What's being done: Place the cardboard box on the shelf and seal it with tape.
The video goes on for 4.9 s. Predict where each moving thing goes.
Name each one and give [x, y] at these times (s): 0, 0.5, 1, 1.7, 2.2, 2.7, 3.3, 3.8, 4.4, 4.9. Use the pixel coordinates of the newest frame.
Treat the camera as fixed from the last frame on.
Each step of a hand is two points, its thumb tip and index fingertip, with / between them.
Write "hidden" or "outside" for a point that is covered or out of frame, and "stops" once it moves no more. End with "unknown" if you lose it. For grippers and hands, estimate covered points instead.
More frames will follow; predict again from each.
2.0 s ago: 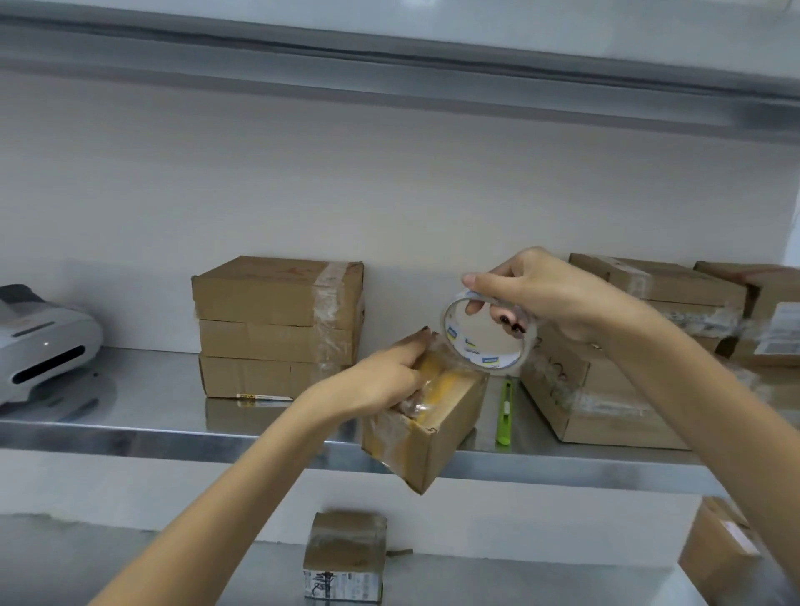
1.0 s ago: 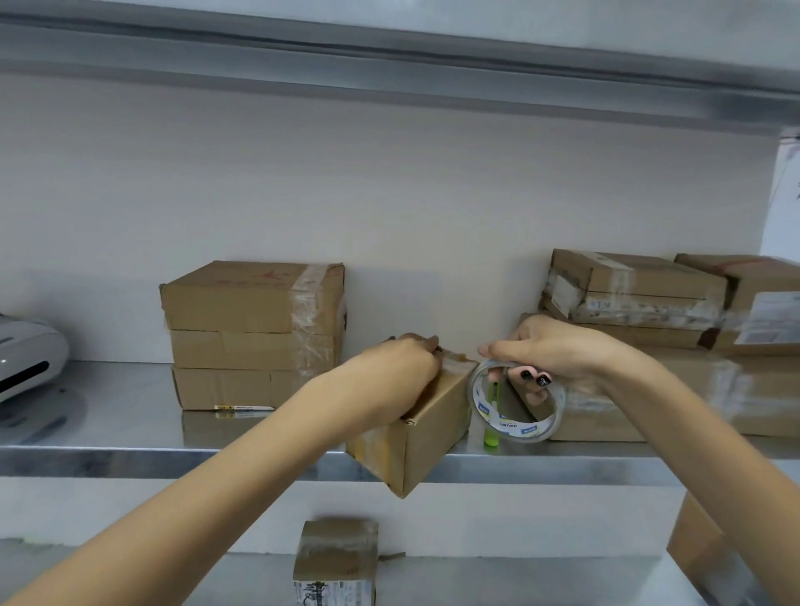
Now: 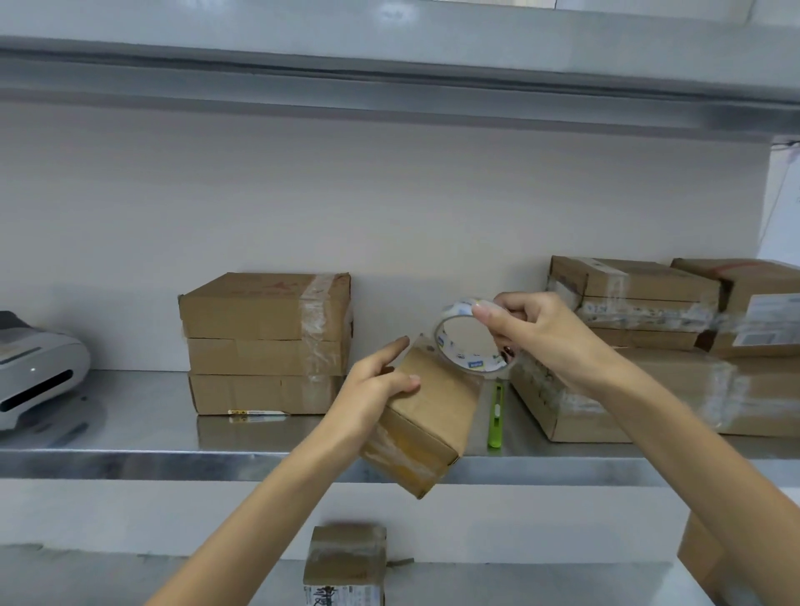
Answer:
small cardboard box with yellow tape: [421, 416] [417, 421] [419, 428] [424, 430] [418, 427] [408, 431] [401, 436] [394, 435] [407, 430] [405, 439]
roll of clear tape: [475, 339] [472, 356] [437, 359] [437, 359] [437, 359] [437, 359] [437, 359] [437, 359] [437, 359] [437, 368]
green utility knife: [496, 417] [496, 417] [496, 417] [517, 407] [469, 279] [460, 282] [410, 302] [401, 308] [518, 421] [491, 435]
left hand: [417, 377]/[415, 336] [405, 386]/[396, 337] [399, 383]/[385, 342] [408, 388]/[382, 351] [417, 393]/[385, 354] [421, 388]/[378, 348] [422, 389]/[383, 347] [418, 389]/[382, 345] [407, 392]/[381, 349] [405, 377]/[399, 338]
right hand: [475, 304]/[495, 339] [457, 372]/[478, 370] [511, 367]/[498, 354] [516, 419]/[517, 408] [467, 261]/[458, 263] [443, 262]/[422, 287] [401, 296]/[410, 320] [387, 307]/[397, 323] [513, 427]/[500, 407] [418, 327]/[421, 322]

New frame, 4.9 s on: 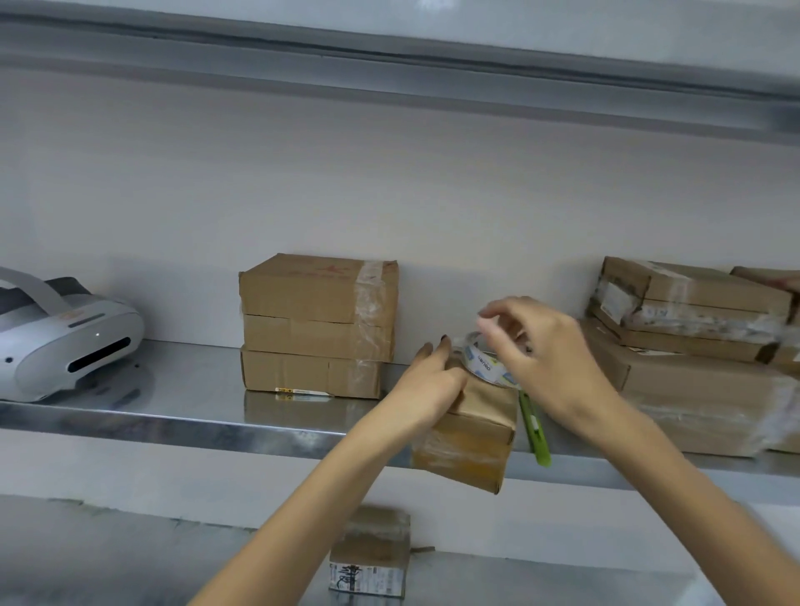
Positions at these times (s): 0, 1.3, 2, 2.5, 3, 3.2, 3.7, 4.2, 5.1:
small cardboard box with yellow tape: [468, 427] [493, 404] [547, 390] [547, 390] [547, 390] [547, 390] [495, 396] [478, 412] [506, 423]
roll of clear tape: [491, 361] [544, 366] [593, 422] [621, 388] [608, 370] [607, 374] [540, 378] hidden hidden
left hand: [455, 368]/[447, 329] [455, 358]/[451, 352] [591, 370]/[595, 367] [584, 380]/[590, 394] [522, 391]/[528, 374] [571, 395]/[568, 389] [516, 380]/[488, 346] [479, 376]/[453, 336] [487, 365]/[461, 328]
right hand: [479, 318]/[479, 314] [529, 320]/[528, 330] [593, 395]/[583, 386] [585, 399]/[620, 324] [574, 412]/[563, 392] [573, 387]/[580, 392] [524, 377]/[531, 364] [470, 348]/[448, 336] [488, 362]/[457, 341]

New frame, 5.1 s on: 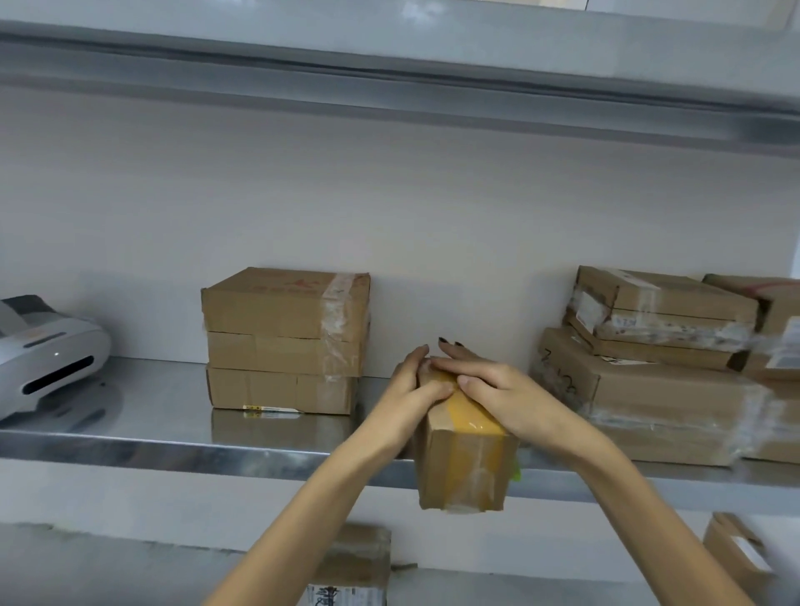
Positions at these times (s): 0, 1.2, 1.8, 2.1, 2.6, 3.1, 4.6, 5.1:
small cardboard box with yellow tape: [465, 440] [434, 435] [439, 431] [473, 520] outside outside [428, 578] [433, 581]
left hand: [455, 378]/[432, 340] [407, 398]/[395, 354] [405, 401]/[389, 353] [415, 467]/[424, 429] outside outside [406, 600]/[407, 600] [423, 578]/[415, 576]
right hand: [456, 375]/[425, 354] [448, 390]/[438, 372] [457, 394]/[445, 349] [482, 482]/[453, 411] outside outside/[542, 576] [471, 573]/[479, 549] [483, 562]/[471, 542]

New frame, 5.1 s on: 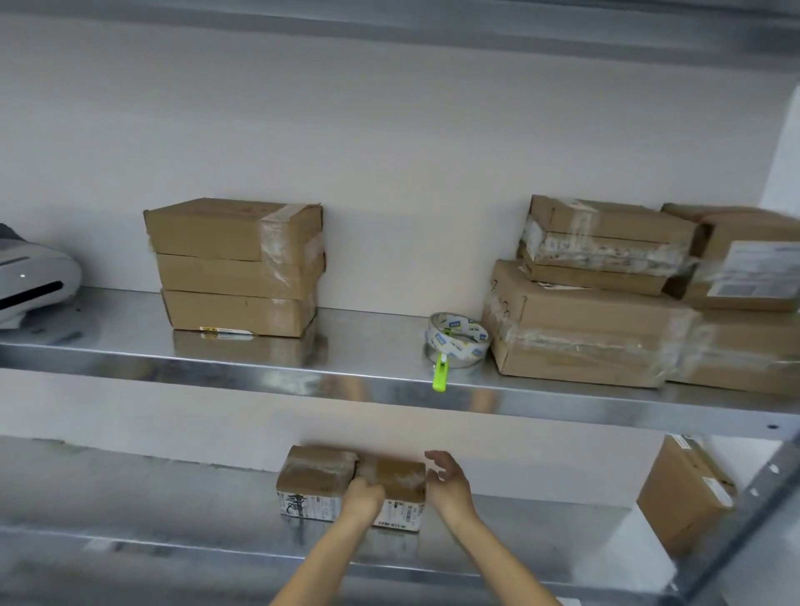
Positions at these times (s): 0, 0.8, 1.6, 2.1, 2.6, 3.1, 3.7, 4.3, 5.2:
cardboard box with red airplane print: [236, 247] [236, 247] [235, 246] [286, 221] [375, 292] [323, 305] [323, 302] [330, 273] [308, 293]
left hand: [376, 486]/[372, 486] [348, 429]/[360, 402] [163, 209]/[138, 199] [206, 208]/[214, 185] [303, 283]/[302, 284] [265, 298]/[251, 292] [290, 268]/[281, 242] [293, 304]/[250, 227] [300, 343]/[239, 243]
right hand: [433, 475]/[424, 460] [402, 430]/[388, 415] [296, 235]/[302, 220] [349, 210]/[361, 195] [445, 264]/[446, 258] [392, 289]/[400, 280] [396, 286]/[392, 275] [415, 291]/[411, 262] [479, 343]/[460, 329]

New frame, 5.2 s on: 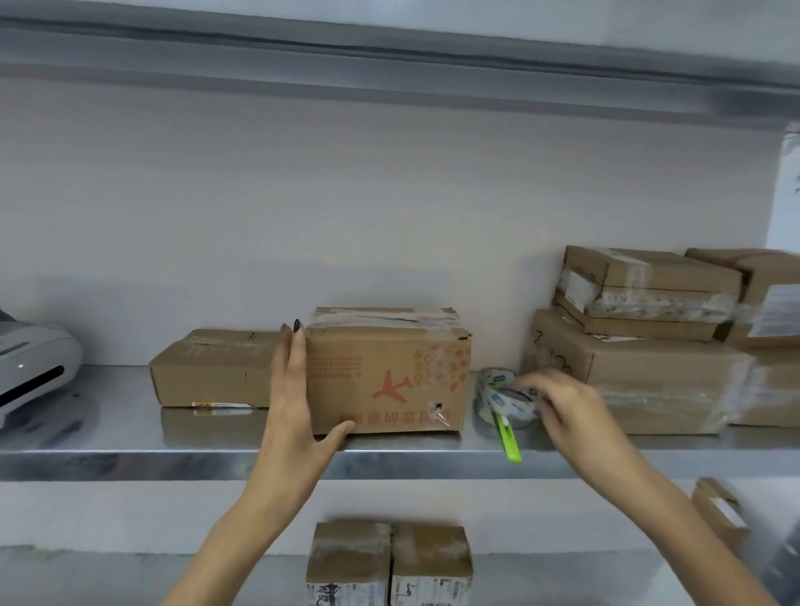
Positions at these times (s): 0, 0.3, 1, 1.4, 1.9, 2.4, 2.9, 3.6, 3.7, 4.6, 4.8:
roll of clear tape: [506, 397] [502, 394] [513, 355] [500, 391] [523, 460] [494, 506] [490, 494] [483, 410] [478, 404] [458, 402] [458, 396]
left hand: [355, 419]/[298, 320] [364, 413]/[297, 319] [370, 383]/[320, 314] [469, 364]/[445, 306] [473, 403]/[471, 375] [445, 394]/[452, 391] [421, 321]/[429, 330] [421, 277]/[435, 285] [415, 280]/[430, 292] [422, 284]/[433, 288] [437, 363]/[442, 319]
right hand: [543, 403]/[518, 388] [504, 407]/[505, 398] [510, 372]/[514, 371] [484, 412]/[490, 413] [474, 443]/[469, 437] [449, 521]/[447, 434] [466, 446]/[451, 489] [449, 366]/[429, 415] [446, 363]/[425, 411] [435, 382]/[417, 416] [442, 378]/[421, 411]

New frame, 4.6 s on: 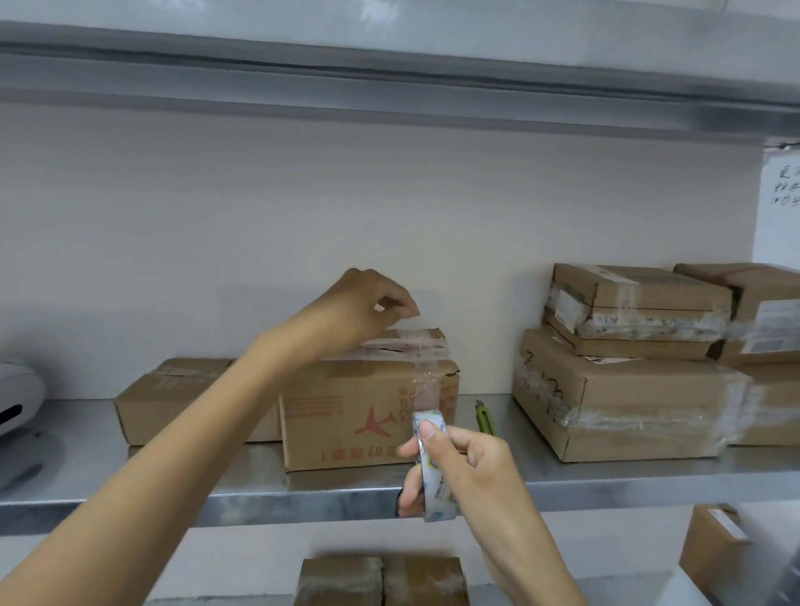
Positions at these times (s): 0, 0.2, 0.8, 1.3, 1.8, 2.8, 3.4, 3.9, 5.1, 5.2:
roll of clear tape: [435, 465] [438, 456] [455, 422] [482, 481] [461, 511] [432, 453] [430, 440] [430, 443] [465, 429] [457, 430]
cardboard box with red airplane print: [369, 402] [369, 403] [369, 415] [367, 406] [366, 399] [364, 394] [358, 400] [361, 400] [373, 383] [371, 383]
left hand: [406, 309]/[418, 312] [423, 394]/[428, 344] [402, 379]/[423, 339] [396, 361]/[413, 360] [391, 360]/[408, 359] [387, 353]/[406, 322] [408, 388]/[424, 352] [384, 406]/[426, 356] [404, 337]/[413, 316] [402, 335]/[413, 325]
right hand: [419, 418]/[401, 455] [426, 413]/[405, 449] [461, 414]/[433, 442] [484, 409]/[455, 459] [458, 444]/[438, 490] [424, 395]/[402, 438] [443, 395]/[421, 452] [432, 412]/[406, 446] [460, 370]/[440, 406] [462, 370]/[436, 409]

